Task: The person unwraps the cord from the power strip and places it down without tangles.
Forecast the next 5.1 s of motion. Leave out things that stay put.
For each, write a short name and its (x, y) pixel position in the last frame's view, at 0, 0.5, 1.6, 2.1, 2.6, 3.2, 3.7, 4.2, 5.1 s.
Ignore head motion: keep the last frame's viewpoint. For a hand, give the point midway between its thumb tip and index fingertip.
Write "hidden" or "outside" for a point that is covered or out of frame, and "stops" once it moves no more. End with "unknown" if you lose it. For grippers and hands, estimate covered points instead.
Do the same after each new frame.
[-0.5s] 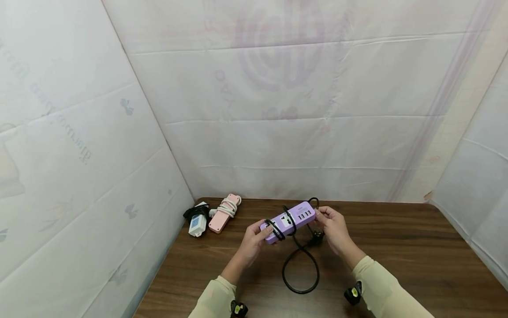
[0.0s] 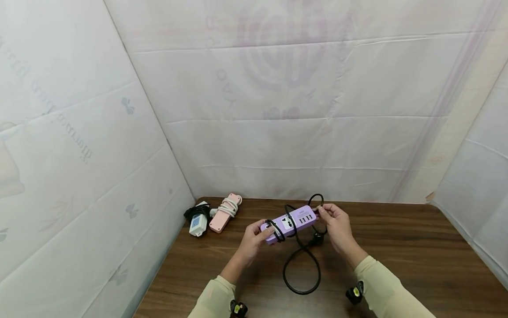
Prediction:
purple power strip with black cord: (290, 224) (288, 224) (280, 212) (275, 207) (283, 207) (287, 209) stops
left hand: (269, 229) (268, 228) (262, 220) (258, 216) (263, 218) (266, 218) stops
right hand: (312, 209) (317, 205) (329, 206) (330, 209) (327, 217) (317, 222) (305, 233) (301, 235) (288, 234)

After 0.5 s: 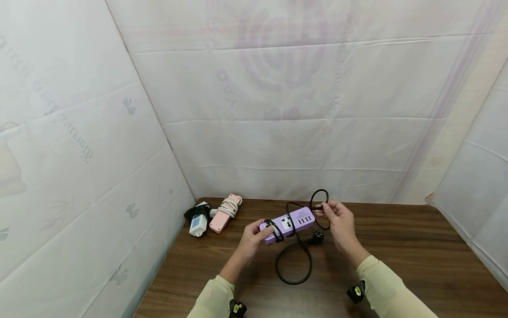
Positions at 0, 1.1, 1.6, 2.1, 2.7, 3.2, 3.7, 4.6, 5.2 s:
purple power strip with black cord: (288, 224) (280, 212) (275, 207) (282, 208) (286, 210) (286, 211) (288, 213) stops
left hand: (268, 229) (262, 220) (258, 217) (263, 218) (266, 218) (268, 217) (270, 219) stops
right hand: (316, 205) (329, 206) (329, 209) (327, 217) (316, 222) (304, 234) (301, 235) (288, 235) (282, 243)

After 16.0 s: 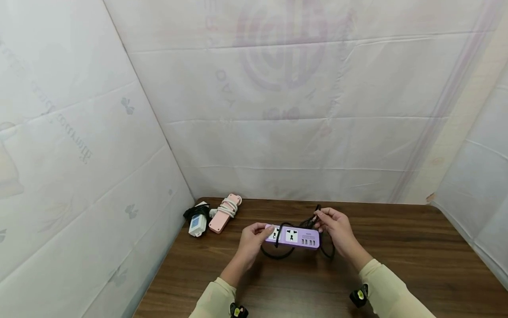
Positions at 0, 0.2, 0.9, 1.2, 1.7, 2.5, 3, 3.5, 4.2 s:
purple power strip with black cord: (291, 237) (291, 237) (283, 228) (283, 226) (274, 215) (245, 213) (242, 217) (252, 224) hidden
left hand: (266, 229) (266, 229) (257, 223) (256, 222) (248, 219) (242, 218) (245, 222) (251, 226) unknown
right hand: (309, 215) (311, 214) (318, 215) (320, 216) (323, 216) (336, 218) (341, 220) (342, 222) unknown

